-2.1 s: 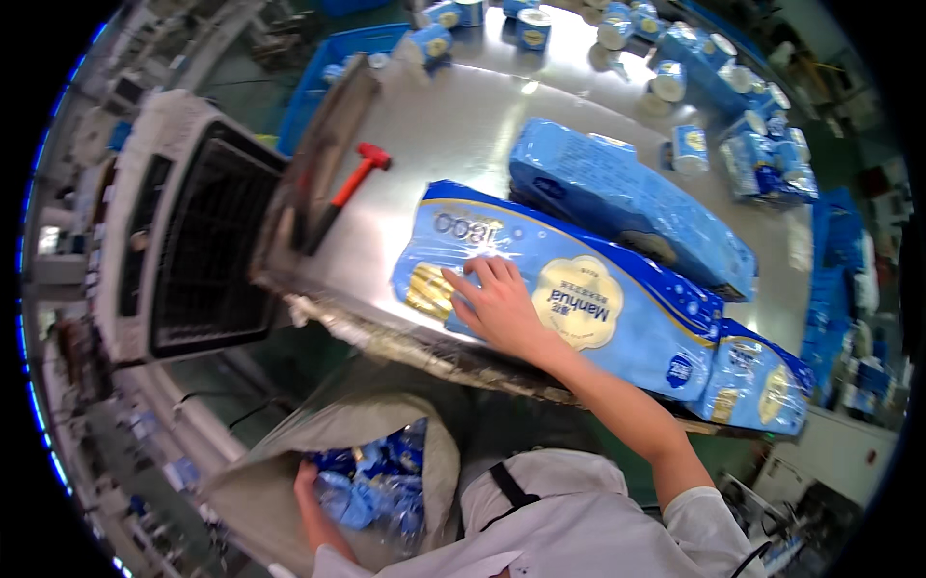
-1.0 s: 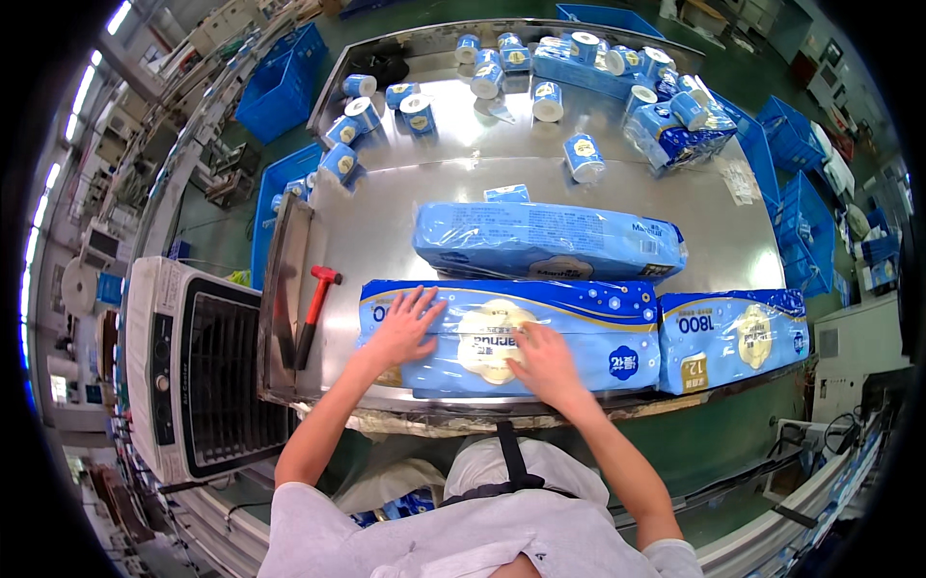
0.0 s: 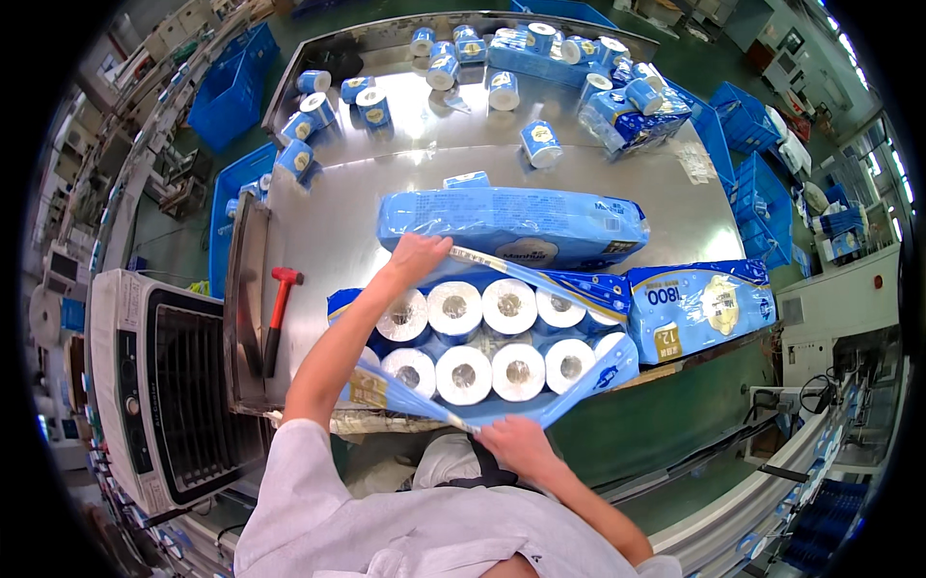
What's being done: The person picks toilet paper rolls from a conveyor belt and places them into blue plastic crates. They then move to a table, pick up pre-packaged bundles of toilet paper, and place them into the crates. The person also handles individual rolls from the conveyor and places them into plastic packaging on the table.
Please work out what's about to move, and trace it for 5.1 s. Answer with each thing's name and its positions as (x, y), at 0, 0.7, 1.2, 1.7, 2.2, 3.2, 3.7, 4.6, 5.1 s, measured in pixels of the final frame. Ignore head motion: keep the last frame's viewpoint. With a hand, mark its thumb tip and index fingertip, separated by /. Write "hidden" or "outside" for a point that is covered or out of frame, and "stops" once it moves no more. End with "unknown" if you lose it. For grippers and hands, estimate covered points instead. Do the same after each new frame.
blue-wrapped toilet paper roll: (363, 361) (363, 361) (363, 361) (363, 361) (356, 383) (612, 395) (671, 535) outside hidden
blue-wrapped toilet paper roll: (408, 374) (408, 374) (408, 374) (408, 374) (404, 386) (751, 491) outside hidden hidden
left hand: (440, 252)/(438, 252) (341, 346)/(342, 310) (340, 313)/(349, 298) (353, 311)/(355, 286) (379, 410)/(334, 360) (576, 394)/(576, 360) (672, 516)/(672, 495) (648, 545)/(648, 541) (562, 410)/(565, 397)
right hand: (485, 438)/(495, 437) (377, 398)/(378, 385) (389, 446)/(388, 443) (404, 406)/(387, 369) (405, 419)/(389, 373) (720, 496)/(753, 497) outside outside (689, 499)/(720, 496)

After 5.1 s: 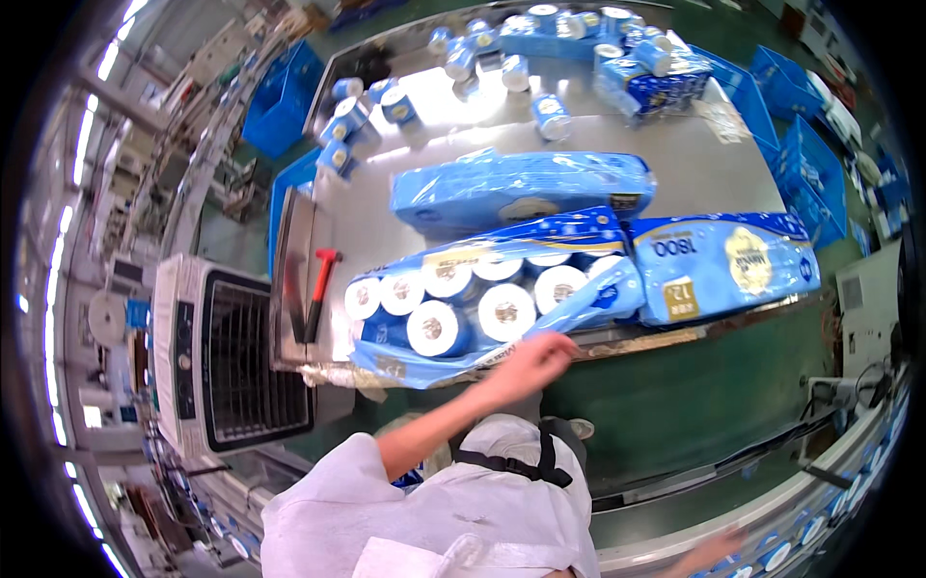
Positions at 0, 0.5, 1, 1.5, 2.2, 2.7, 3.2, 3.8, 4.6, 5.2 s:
blue-wrapped toilet paper roll: (506, 312) (489, 317) (579, 346) outside hidden hidden hidden hidden hidden hidden
blue-wrapped toilet paper roll: (363, 298) (374, 292) (371, 299) (406, 297) (436, 330) (710, 488) (696, 493) (675, 531) (685, 515) outside
left hand: (559, 361)/(564, 348) (396, 316)/(366, 270) (383, 313)/(359, 282) (407, 289)/(408, 257) (428, 353)/(406, 285) (459, 344)/(444, 288) (611, 485)/(679, 458) (595, 537)/(692, 482) (646, 504)/(674, 455) (624, 449)/(647, 434)
right hand: (713, 490)/(749, 490) (496, 349)/(488, 291) (560, 388)/(624, 343) outside (567, 431)/(621, 369) (681, 503)/(725, 508) (659, 496)/(709, 497) (600, 541)/(695, 505) (635, 518)/(686, 514) outside

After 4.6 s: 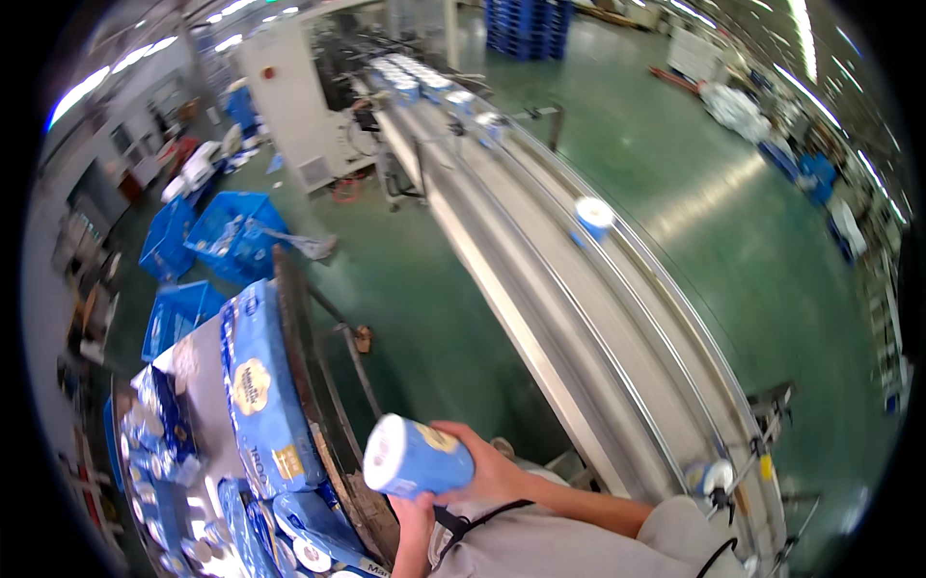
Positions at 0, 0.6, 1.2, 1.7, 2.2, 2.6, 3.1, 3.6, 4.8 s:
blue-wrapped toilet paper roll: (417, 457) (608, 283) hidden hidden hidden hidden hidden hidden hidden
blue-wrapped toilet paper roll: (313, 553) (313, 553) (313, 553) (311, 574) (630, 341) (655, 379) hidden hidden hidden
blue-wrapped toilet paper roll: outside outside outside outside (421, 471) (510, 402) hidden hidden (655, 265)
left hand: (428, 490)/(400, 451) (413, 498)/(394, 481) outside outside (386, 492)/(382, 451) (489, 414)/(471, 376) (363, 546)/(347, 544) outside outside
right hand: (440, 499)/(438, 425) (599, 296)/(610, 259) (367, 541)/(331, 538) outside/(323, 559) (615, 347)/(643, 313) (531, 425)/(528, 350) (654, 284)/(667, 256) (378, 415)/(350, 358) (647, 295)/(688, 259)

